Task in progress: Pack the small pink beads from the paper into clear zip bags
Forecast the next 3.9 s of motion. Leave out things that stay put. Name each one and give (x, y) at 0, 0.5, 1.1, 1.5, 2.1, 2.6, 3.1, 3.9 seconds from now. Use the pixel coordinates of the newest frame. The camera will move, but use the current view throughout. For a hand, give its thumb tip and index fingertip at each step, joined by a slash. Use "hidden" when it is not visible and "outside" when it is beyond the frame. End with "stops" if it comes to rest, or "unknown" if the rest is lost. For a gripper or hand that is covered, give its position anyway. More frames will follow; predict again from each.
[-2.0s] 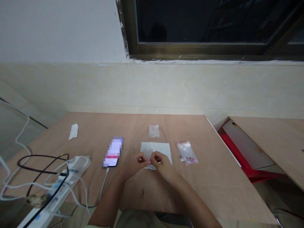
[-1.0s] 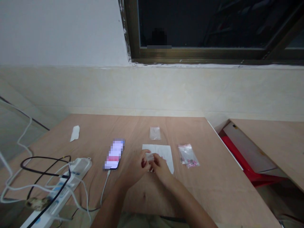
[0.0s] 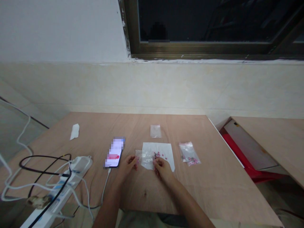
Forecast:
clear zip bag: (145, 159) (146, 156) (147, 157) (148, 156) (148, 156) (145, 157) (148, 153) (155, 172)
left hand: (139, 158)/(138, 161) (139, 155)/(138, 157) (144, 156)/(143, 160) (147, 156)/(144, 163) (147, 157)/(146, 163) (146, 161)/(144, 164) (146, 162)/(145, 160) (149, 162)/(150, 164)
right hand: (153, 160)/(155, 164) (154, 159)/(155, 163) (155, 159)/(155, 164) (155, 159)/(155, 164) (155, 159)/(155, 163) (154, 160)/(155, 162) (155, 154)/(156, 157) (158, 160)/(159, 165)

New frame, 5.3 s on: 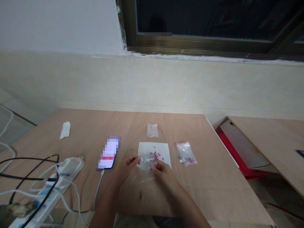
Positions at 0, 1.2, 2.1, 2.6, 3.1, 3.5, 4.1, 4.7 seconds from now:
clear zip bag: (147, 167) (152, 130) stops
clear zip bag: (187, 154) (185, 153) (156, 168) (151, 159) (147, 159) (148, 161) (143, 159) (141, 159)
left hand: (140, 159)/(142, 161) (133, 159)/(135, 161) (147, 171)/(150, 172) (147, 162)/(145, 166) (144, 161)/(146, 156) (147, 166)/(150, 158) (137, 158)/(135, 162) (135, 157)/(134, 158)
right hand: (152, 166)/(152, 171) (188, 158)/(186, 157) (161, 162)/(159, 165) (150, 160)/(151, 165) (150, 162)/(150, 165) (149, 163)/(147, 162) (152, 156)/(153, 157) (149, 161)/(151, 165)

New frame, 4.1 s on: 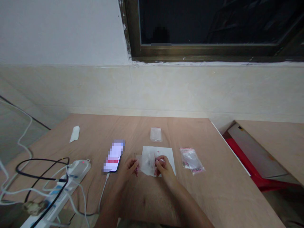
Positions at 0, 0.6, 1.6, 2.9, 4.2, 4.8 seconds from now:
clear zip bag: (146, 163) (144, 163) (147, 162) (147, 166) (153, 177) (156, 147)
left hand: (141, 162)/(139, 166) (139, 161)/(138, 162) (141, 158)/(139, 160) (139, 172)/(139, 171) (148, 169)/(149, 172) (139, 158)/(140, 161)
right hand: (156, 161)/(156, 162) (153, 165)/(154, 170) (155, 166)/(156, 167) (157, 165)/(157, 166) (156, 166)/(158, 172) (160, 145)/(160, 150)

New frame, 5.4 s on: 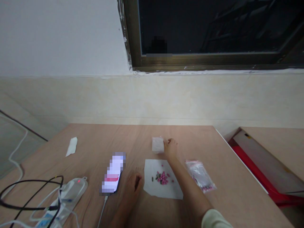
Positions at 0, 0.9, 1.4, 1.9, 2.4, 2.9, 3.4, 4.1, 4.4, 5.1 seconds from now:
clear zip bag: (201, 175) (202, 179) (162, 181) (154, 187) (153, 190) (155, 185) (150, 185) (150, 181) stops
left hand: (142, 179)/(142, 180) (145, 184)/(146, 180) (157, 188)/(158, 188) (155, 196)/(151, 200) (149, 190)/(144, 197) (146, 184)/(146, 180) (144, 185)/(141, 191) (142, 180)/(141, 179) (143, 178)/(141, 180) (146, 178)/(141, 189)
right hand: (166, 143)/(168, 141) (210, 180)/(203, 176) (168, 176)/(164, 180) (157, 193)/(158, 196) (161, 194)/(163, 200) (160, 187)/(154, 183) (160, 186)/(162, 188) (159, 183)/(160, 186) stops

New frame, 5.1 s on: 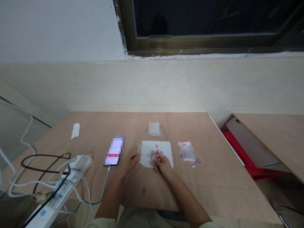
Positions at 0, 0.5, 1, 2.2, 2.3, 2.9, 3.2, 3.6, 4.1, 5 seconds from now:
clear zip bag: (146, 156) (147, 155) (148, 157) (147, 160) (149, 159) (152, 158) (153, 166) (154, 176) (156, 167) (153, 127)
left hand: (141, 153)/(137, 161) (141, 152)/(139, 159) (142, 153)/(142, 159) (141, 170)/(143, 168) (138, 167)/(139, 164) (147, 152)/(148, 155) (148, 156)/(148, 160) (149, 164)/(149, 168) (150, 158)/(150, 163) (137, 157)/(138, 157)
right hand: (154, 157)/(154, 160) (154, 156)/(154, 159) (155, 157)/(155, 157) (153, 153)/(154, 158) (156, 152)/(157, 158) (157, 152)/(159, 155) (158, 155)/(160, 158) (158, 161)/(160, 164) (156, 156)/(158, 160) (155, 127)/(156, 128)

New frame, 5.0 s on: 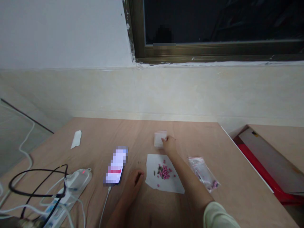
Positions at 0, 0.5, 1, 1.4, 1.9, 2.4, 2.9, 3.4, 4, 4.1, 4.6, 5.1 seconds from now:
clear zip bag: (204, 174) (204, 174) (202, 175) (187, 187) (164, 189) (157, 187) (157, 189) (153, 181) (150, 180) (150, 179) (152, 176) (154, 177)
left hand: (142, 175)/(144, 175) (143, 176)/(144, 176) (142, 179)/(144, 180) (150, 185)/(152, 179) (156, 189)/(158, 190) (154, 191)/(150, 197) (155, 197)/(153, 202) (148, 177)/(146, 186) (143, 176)/(143, 178) (143, 176)/(143, 177) (145, 172)/(143, 177) (147, 172)/(144, 176)
right hand: (162, 138)/(164, 140) (184, 154)/(189, 151) (207, 178)/(202, 174) (195, 183)/(188, 182) (168, 178)/(165, 177) (157, 187)/(159, 194) (161, 189)/(156, 188) (161, 176)/(161, 177) (160, 180)/(161, 184) (160, 179)/(161, 183) (161, 178)/(161, 181) (161, 180)/(159, 174)

